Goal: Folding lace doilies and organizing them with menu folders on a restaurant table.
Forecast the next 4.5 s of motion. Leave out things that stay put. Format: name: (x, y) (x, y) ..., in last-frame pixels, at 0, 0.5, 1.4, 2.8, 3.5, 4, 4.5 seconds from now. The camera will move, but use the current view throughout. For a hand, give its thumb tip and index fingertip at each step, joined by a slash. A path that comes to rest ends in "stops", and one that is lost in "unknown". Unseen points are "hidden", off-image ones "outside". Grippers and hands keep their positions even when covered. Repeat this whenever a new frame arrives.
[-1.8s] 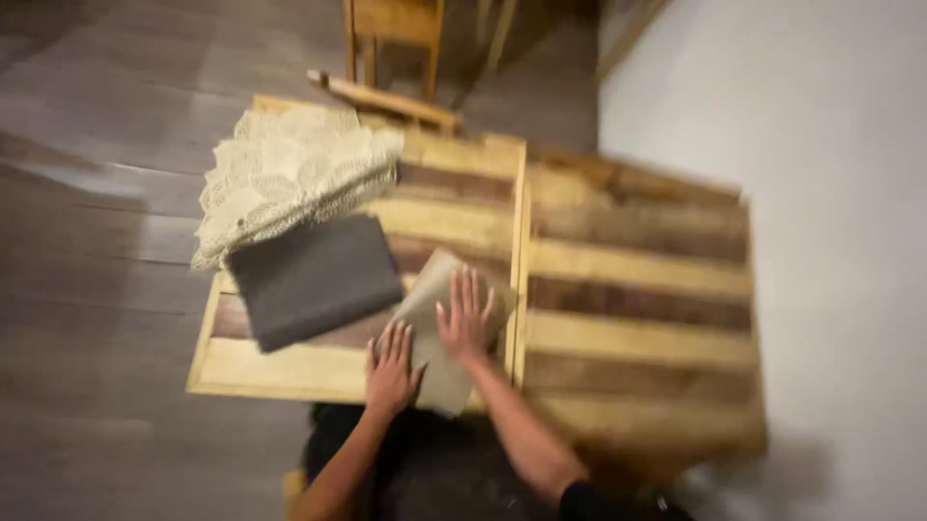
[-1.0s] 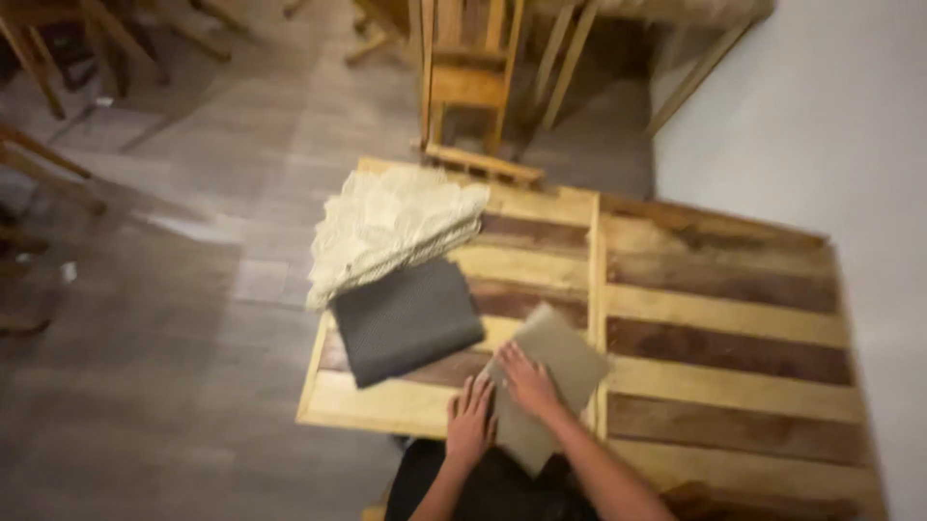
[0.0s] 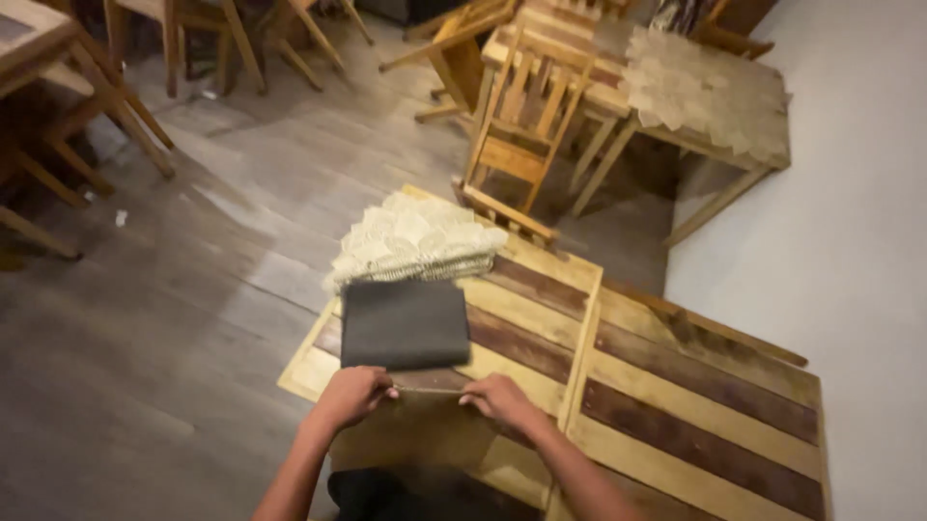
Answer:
beige woven placemat: (427, 431) (432, 407) (437, 386) (434, 390) (404, 418) (370, 399) (396, 343)
dark gray placemat: (406, 324) (406, 324) (406, 324) (406, 324) (396, 350) (302, 339) (302, 339)
left hand: (395, 392)/(385, 390) (384, 367)/(383, 342) (418, 389)/(416, 355) (412, 408)/(406, 373) (351, 413)/(356, 382) (311, 418)/(313, 361) (369, 409)/(375, 393)
right hand: (472, 393)/(467, 394) (470, 375)/(476, 352) (436, 382)/(450, 346) (448, 390)/(452, 356) (463, 430)/(477, 424) (375, 436)/(392, 405) (378, 398)/(389, 383)

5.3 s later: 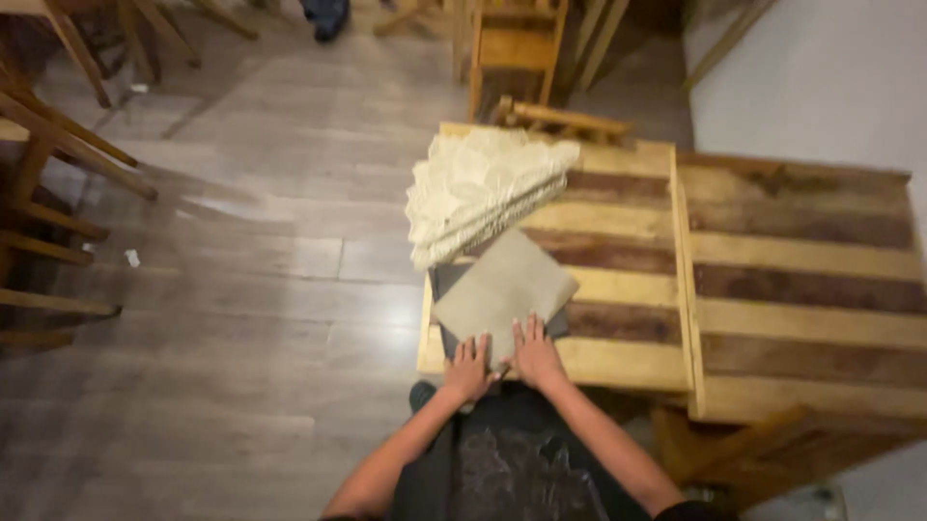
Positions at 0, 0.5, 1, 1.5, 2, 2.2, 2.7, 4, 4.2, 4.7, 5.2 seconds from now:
beige woven placemat: (504, 294) (502, 310) (504, 305) (484, 294) (484, 282) (486, 273) (486, 293) (455, 333) (450, 294) (428, 122) (444, 177)
dark gray placemat: (452, 282) (452, 282) (452, 282) (452, 282) (452, 282) (452, 282) (507, 242) (511, 295) (504, 249) (464, 49) (469, 198)
left hand: (501, 373)/(487, 332) (476, 372)/(473, 343) (467, 357)/(482, 335) (455, 355)/(466, 321) (451, 344)/(458, 310) (452, 343)/(450, 305) (427, 316)/(411, 307) (415, 357)/(415, 349) (413, 324)/(412, 316) (411, 207)/(403, 200) (423, 245)/(413, 259)
right hand: (502, 355)/(519, 315) (507, 368)/(509, 330) (494, 346)/(499, 328) (517, 351)/(511, 314) (490, 329)/(508, 308) (499, 318)/(532, 301) (522, 326)/(540, 325) (517, 349)/(517, 350) (517, 319)/(520, 323) (507, 172)/(521, 165) (510, 211)/(522, 191)

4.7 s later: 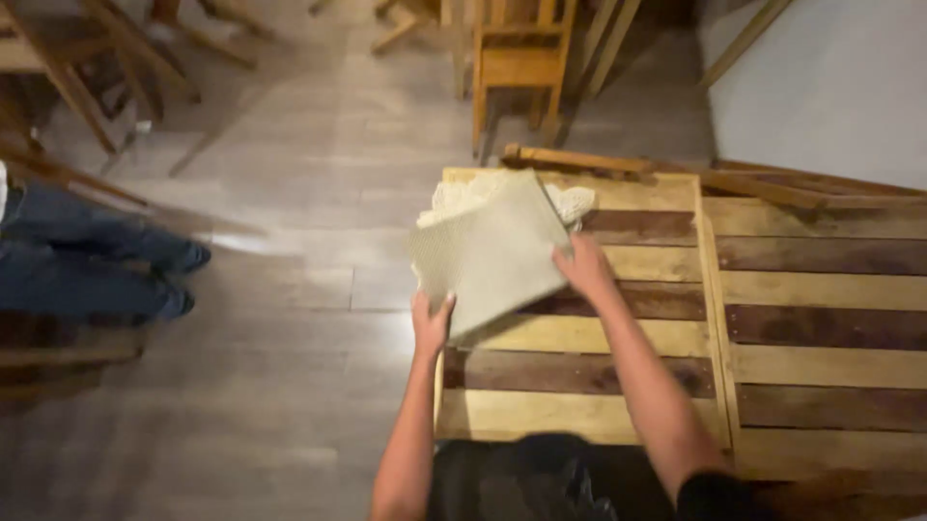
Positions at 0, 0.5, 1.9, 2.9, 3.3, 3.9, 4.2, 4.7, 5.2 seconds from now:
beige woven placemat: (492, 258) (497, 288) (503, 231) (582, 331) stops
dark gray placemat: (547, 203) (532, 327) (599, 367) stops
left hand: (453, 304)/(442, 291) (460, 330)/(448, 341) (484, 319)/(476, 292) (494, 419)/(500, 411) (499, 446)/(508, 443) (485, 460)/(489, 461) (460, 457)/(464, 457) (468, 520)/(465, 511) outside
right hand: (553, 257)/(566, 246) (550, 287)/(561, 261) (480, 297)/(489, 265) (483, 447)/(502, 415) (501, 439)/(506, 426) (454, 444)/(455, 434) (438, 472)/(441, 464) outside (509, 516)/(510, 515)

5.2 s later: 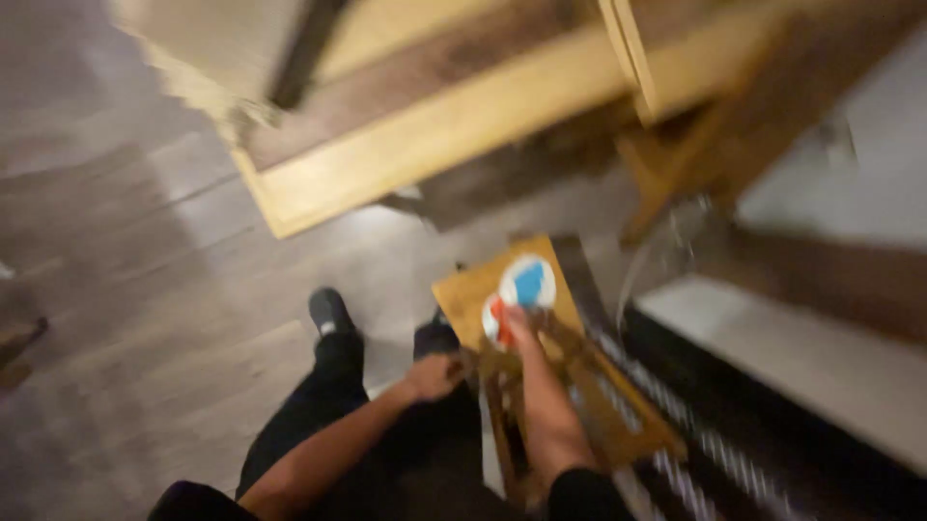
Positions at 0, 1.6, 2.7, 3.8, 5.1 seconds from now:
orange, white and navy cloth: (500, 321) (500, 321) (489, 335) (493, 333) (467, 315)
left hand: (461, 360)/(459, 355) (342, 380)/(349, 368) (445, 347)/(452, 345) (396, 363)/(399, 361) (365, 342)/(367, 333)
right hand: (492, 286)/(498, 283) outside (483, 357)/(486, 349) (503, 346)/(520, 331) (472, 311)/(473, 320)

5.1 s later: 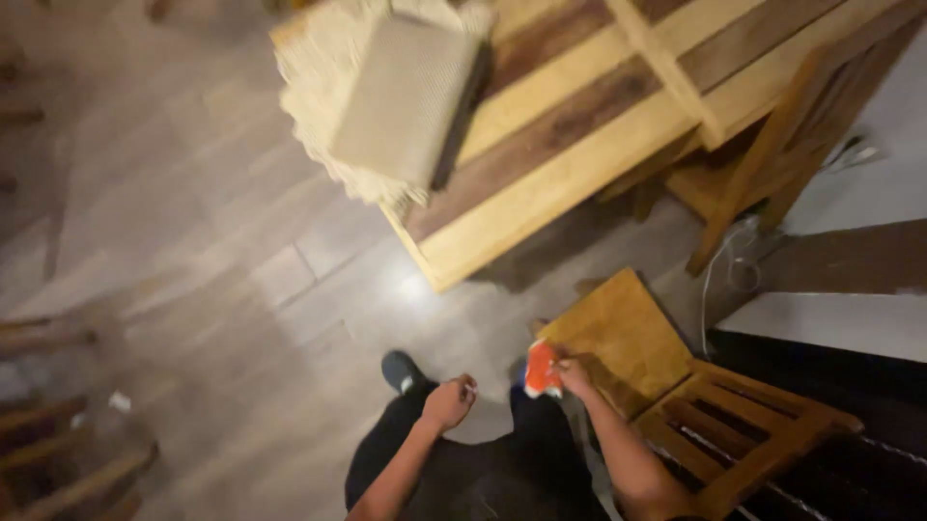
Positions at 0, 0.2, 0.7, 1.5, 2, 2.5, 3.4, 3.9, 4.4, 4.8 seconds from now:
orange, white and navy cloth: (543, 369) (516, 366) (398, 292) (650, 264) (634, 278) (600, 250) (594, 232) (540, 239) (518, 216) (511, 210)
wooden slat-back chair: (681, 398) (681, 398) (681, 398) (681, 398) (680, 298) (600, 268) (609, 207) (577, 199) (578, 236) (572, 217)
left hand: (474, 393)/(473, 386) (443, 371)/(445, 362) (378, 288)/(380, 268) (654, 287)/(643, 287) (631, 289)/(620, 297) (610, 277)/(599, 299) (575, 280)/(570, 272) (530, 274)/(532, 253) (530, 244)/(526, 240) (512, 243)/(501, 224)
right hand: (548, 364)/(549, 373) (519, 353)/(521, 364) (419, 295)/(424, 288) (741, 363)/(790, 381) (714, 305)/(729, 299) (627, 230)/(654, 193) (615, 201)/(615, 197) (549, 204)/(554, 204) (571, 232)/(563, 237) (556, 222)/(542, 234)

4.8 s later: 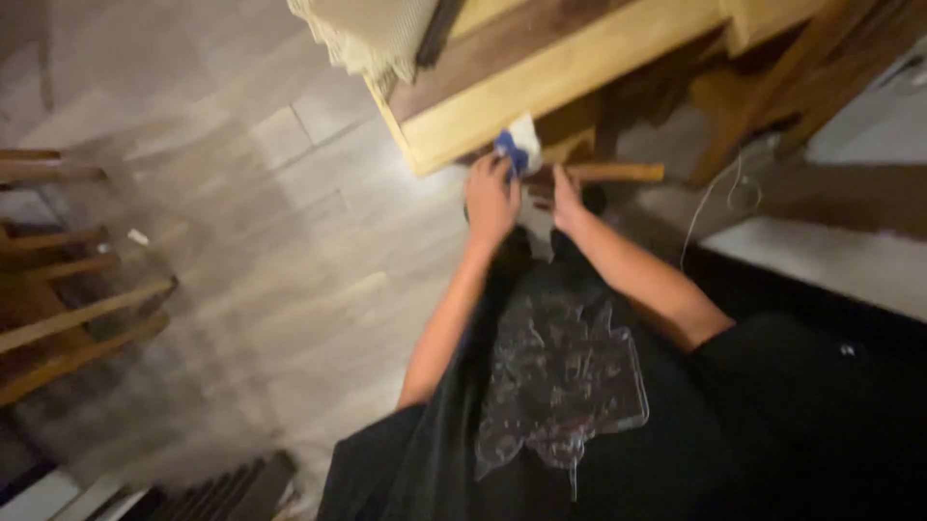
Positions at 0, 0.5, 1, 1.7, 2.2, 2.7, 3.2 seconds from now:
orange, white and navy cloth: (519, 146) (517, 178) (650, 221) (776, 291) (746, 302) (756, 258) (729, 280)
wooden slat-back chair: (579, 162) (556, 167) (451, 237) stops
wooden slat-back chair: (782, 87) (782, 87) (782, 87) (782, 87) (765, 217) (717, 218) (711, 234)
left hand: (514, 182)/(506, 160) (494, 197)/(488, 192) (658, 225)/(646, 209) (768, 217)/(772, 201) (701, 226)/(698, 203) (681, 271)/(685, 247) (665, 285)/(671, 264)
right hand: (554, 160)/(537, 170) (558, 206)/(563, 198) (683, 232)/(681, 221) (818, 262)/(793, 249) (800, 289)/(784, 276) (776, 249)/(756, 247) (727, 253)/(723, 256)

